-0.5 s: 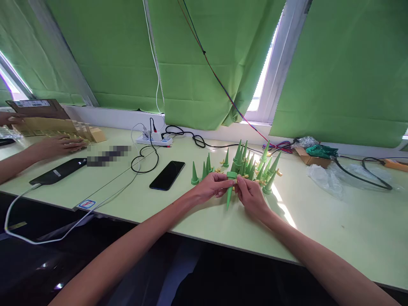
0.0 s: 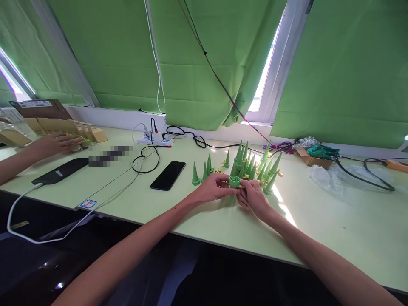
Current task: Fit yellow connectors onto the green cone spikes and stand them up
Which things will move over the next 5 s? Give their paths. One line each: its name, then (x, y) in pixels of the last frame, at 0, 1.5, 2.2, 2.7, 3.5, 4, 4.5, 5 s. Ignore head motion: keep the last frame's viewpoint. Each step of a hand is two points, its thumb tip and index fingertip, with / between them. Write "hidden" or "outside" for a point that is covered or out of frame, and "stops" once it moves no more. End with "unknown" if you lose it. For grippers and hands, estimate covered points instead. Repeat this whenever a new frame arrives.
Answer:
left hand: (239, 193)/(237, 191) (229, 168)/(226, 182) (236, 181)/(232, 187) (240, 189)/(236, 188) (235, 184)/(236, 182) (229, 168)/(228, 180) (234, 178)/(229, 186) (236, 181)/(231, 188)
right hand: (238, 178)/(248, 197) (238, 175)/(240, 191) (236, 178)/(240, 193) (235, 178)/(243, 197) (237, 175)/(240, 193) stops

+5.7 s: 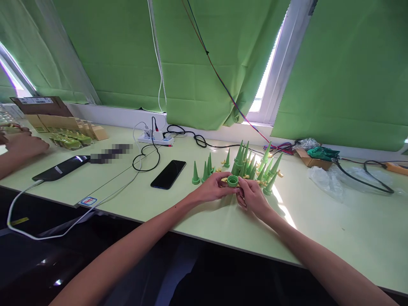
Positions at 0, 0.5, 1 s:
left hand: (240, 192)/(234, 187) (239, 187)/(228, 179) (231, 170)/(228, 179)

